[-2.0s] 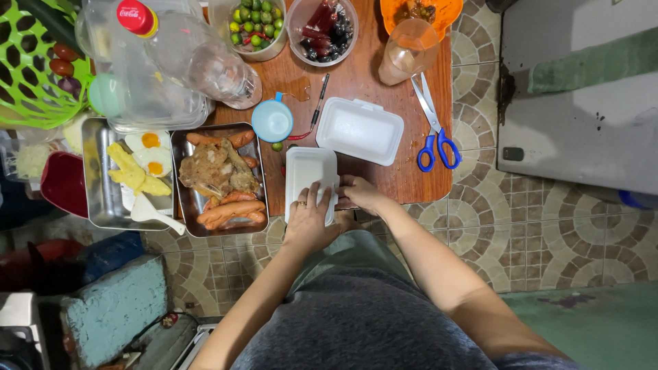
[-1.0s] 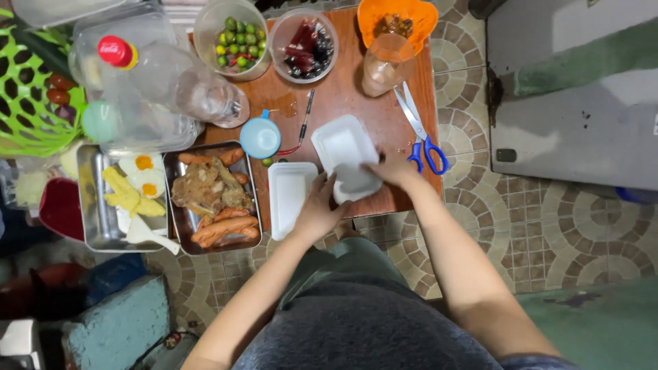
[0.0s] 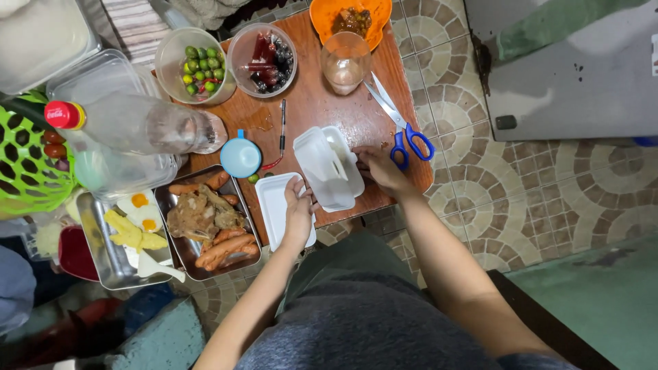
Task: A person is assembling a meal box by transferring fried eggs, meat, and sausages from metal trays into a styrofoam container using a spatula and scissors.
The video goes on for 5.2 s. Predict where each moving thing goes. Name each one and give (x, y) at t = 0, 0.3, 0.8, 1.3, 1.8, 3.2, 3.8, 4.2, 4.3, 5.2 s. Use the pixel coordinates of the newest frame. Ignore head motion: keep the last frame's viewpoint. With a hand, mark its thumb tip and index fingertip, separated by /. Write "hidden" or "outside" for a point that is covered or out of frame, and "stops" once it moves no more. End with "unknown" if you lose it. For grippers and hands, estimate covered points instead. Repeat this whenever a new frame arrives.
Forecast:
white styrofoam clamshell box with rice: (330, 168) (329, 168) (328, 170) (316, 173) (321, 174) (321, 173) (319, 176) (321, 174) (321, 174) (317, 180)
white plastic spatula: (155, 268) (155, 268) (155, 268) (155, 268) (160, 264) (336, 159) (335, 184) (332, 173) (331, 166) (310, 165)
left hand: (308, 198)/(294, 179) (295, 200)/(287, 184) (345, 199)/(292, 167) (281, 215)/(256, 195) (200, 261)/(173, 280) (303, 226)/(290, 198) (300, 229)/(288, 201) (298, 229)/(286, 201) (298, 229)/(287, 201) (308, 234)/(294, 210)
right hand: (361, 153)/(353, 148) (361, 154)/(353, 149) (357, 162)/(355, 155) (333, 147)/(327, 140) (313, 168)/(306, 159) (352, 177)/(354, 175) (352, 208)/(346, 191) (352, 195)/(344, 183) (352, 188)/(342, 175) (327, 192)/(328, 173)

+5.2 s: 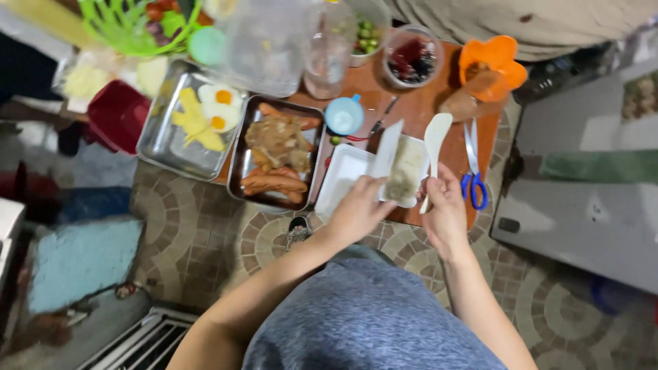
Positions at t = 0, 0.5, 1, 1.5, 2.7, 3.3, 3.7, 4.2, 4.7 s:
white plastic spatula: (435, 149) (355, 155) (240, 162) (234, 144) (220, 132) (168, 147) (217, 190) (381, 219) (398, 194)
blue-handled scissors: (473, 170) (473, 170) (471, 169) (506, 184) (325, 156) (472, 123) (522, 131) (434, 126) (453, 110)
flat piece of fried meat: (273, 138) (273, 138) (273, 138) (273, 138) (274, 133) (344, 133) (443, 181) (417, 178) (420, 169)
left hand: (394, 203)/(390, 178) (342, 200)/(350, 189) (252, 193)/(259, 207) (235, 180)/(237, 184) (217, 162)/(223, 167) (175, 186)/(184, 181) (227, 228)/(231, 222) (364, 256)/(359, 255) (383, 232)/(377, 222)
right hand: (428, 179)/(434, 165) (429, 184)/(432, 170) (453, 195)/(475, 191) (476, 212)/(486, 207) (346, 188)/(348, 167) (524, 150)/(510, 135) (574, 132)/(559, 124) (469, 111)/(473, 109) (489, 123)/(485, 106)

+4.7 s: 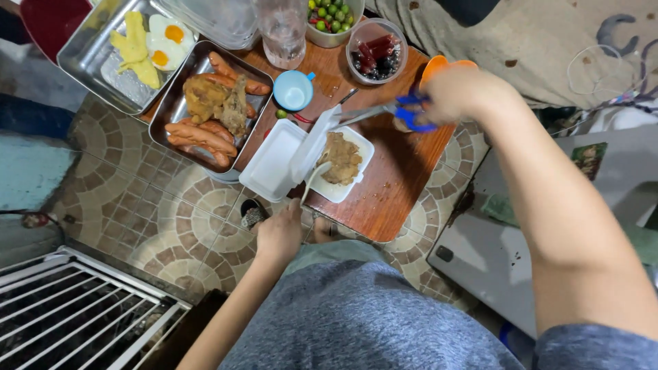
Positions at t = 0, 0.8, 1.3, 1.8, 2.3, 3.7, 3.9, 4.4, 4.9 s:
blue-handled scissors: (389, 109) (409, 160) (398, 153) (424, 174) (409, 169) (420, 177) (418, 193) (413, 192) (408, 189)
left hand: (297, 217)/(296, 207) (301, 214)/(304, 191) (301, 213)/(304, 191) (300, 214)/(305, 192) (305, 214)/(304, 192) (317, 220)/(304, 193) (307, 214)/(304, 192) (314, 217)/(303, 193) (321, 220)/(304, 192)
right hand: (412, 128)/(417, 113) (426, 169)/(427, 164) (420, 163)/(419, 156) (445, 185)/(442, 180) (429, 179)/(430, 174) (446, 188)/(440, 187) (441, 202)/(438, 199) (433, 202)/(432, 201) (425, 199)/(426, 198)

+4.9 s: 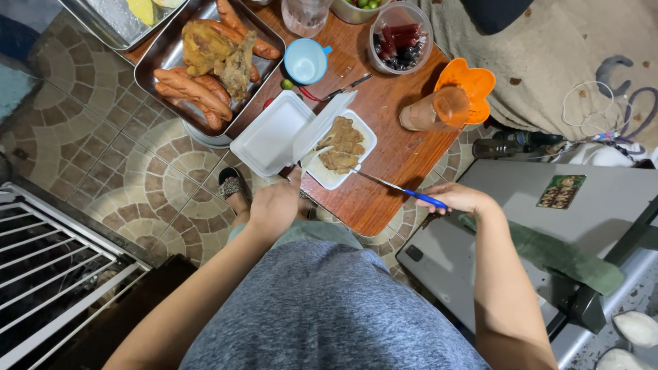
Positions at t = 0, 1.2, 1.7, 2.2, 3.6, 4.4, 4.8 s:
white plastic spatula: (311, 156) (346, 164) (281, 131) (132, 26) outside outside outside
blue-handled scissors: (401, 189) (405, 168) (392, 166) stops
left hand: (308, 206)/(295, 173) (319, 198)/(326, 188) (274, 186)/(290, 167) (50, 98)/(68, 80) outside outside outside
right hand: (417, 203)/(417, 201) (392, 194)/(411, 185) (306, 214)/(298, 183) (142, 89)/(143, 83) (143, 36)/(158, 23) (149, 41)/(167, 34) (105, 22)/(135, 30)

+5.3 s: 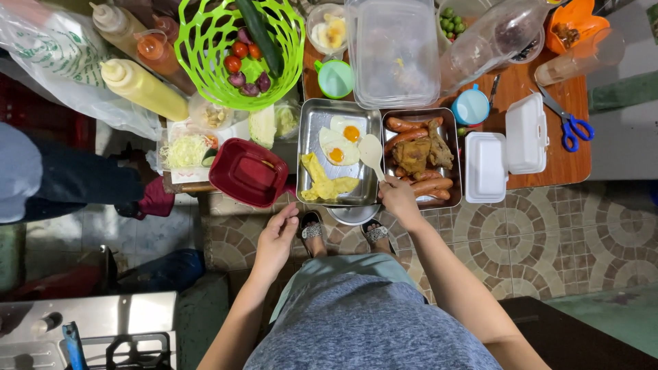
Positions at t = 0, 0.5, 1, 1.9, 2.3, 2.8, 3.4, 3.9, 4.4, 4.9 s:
white plastic spatula: (373, 156) (346, 166) (330, 151) (331, 145) (381, 172) (604, 174) (559, 151) (629, 145) (379, 181) (359, 180)
sunny-side-up fried egg: (337, 149) (324, 148) (315, 128) (315, 121) (357, 152) (586, 147) (525, 137) (531, 133) stops
left hand: (295, 220)/(294, 204) (290, 221)/(290, 207) (283, 226)/(282, 211) (281, 226)/(281, 211) (294, 205)/(293, 193) (387, 173)/(378, 159) (530, 175)/(520, 161) (505, 190)/(488, 184) (443, 249)/(427, 237) (390, 281)/(379, 264)
right hand: (381, 182)/(380, 180) (361, 185)/(357, 183) (341, 166)/(340, 163) (338, 164)/(333, 157) (399, 204)/(383, 193) (597, 202)/(589, 190) (566, 162)/(554, 155) outside/(633, 157) (412, 202)/(393, 184) (387, 216)/(370, 192)

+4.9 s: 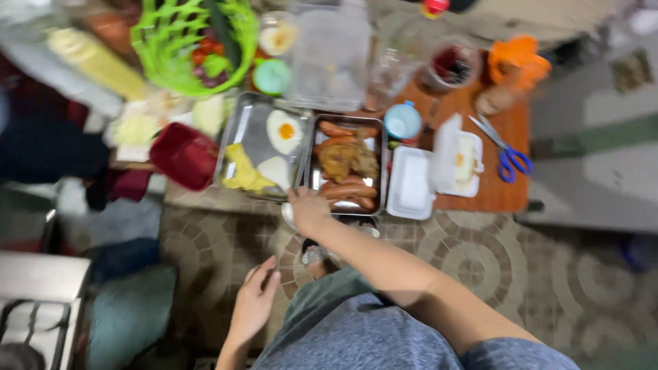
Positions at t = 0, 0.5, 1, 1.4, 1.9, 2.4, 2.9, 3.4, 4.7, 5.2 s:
white styrofoam clamshell box: (411, 183) (411, 183) (411, 183) (411, 183) (411, 183) (411, 183) (406, 183) (395, 190) (400, 182) (402, 178)
white styrofoam clamshell box with rice: (459, 159) (459, 159) (464, 159) (465, 158) (467, 156) (462, 160) (472, 156) (474, 170) outside outside
left hand: (276, 273)/(276, 258) (373, 203)/(374, 186) (453, 170)/(457, 150) (470, 181)/(469, 163) (467, 184)/(470, 165) (468, 186)/(470, 165) (419, 188)/(402, 170) (398, 191)/(390, 183) (428, 172)/(414, 166) unknown
right hand: (301, 214)/(290, 188) (476, 191)/(470, 189) (471, 168)/(469, 166) (465, 170)/(467, 165) (475, 165)/(468, 164) (463, 173)/(461, 170) (472, 151)/(475, 157) (492, 162)/(489, 162) (450, 281)/(446, 276) (446, 282)/(442, 276)

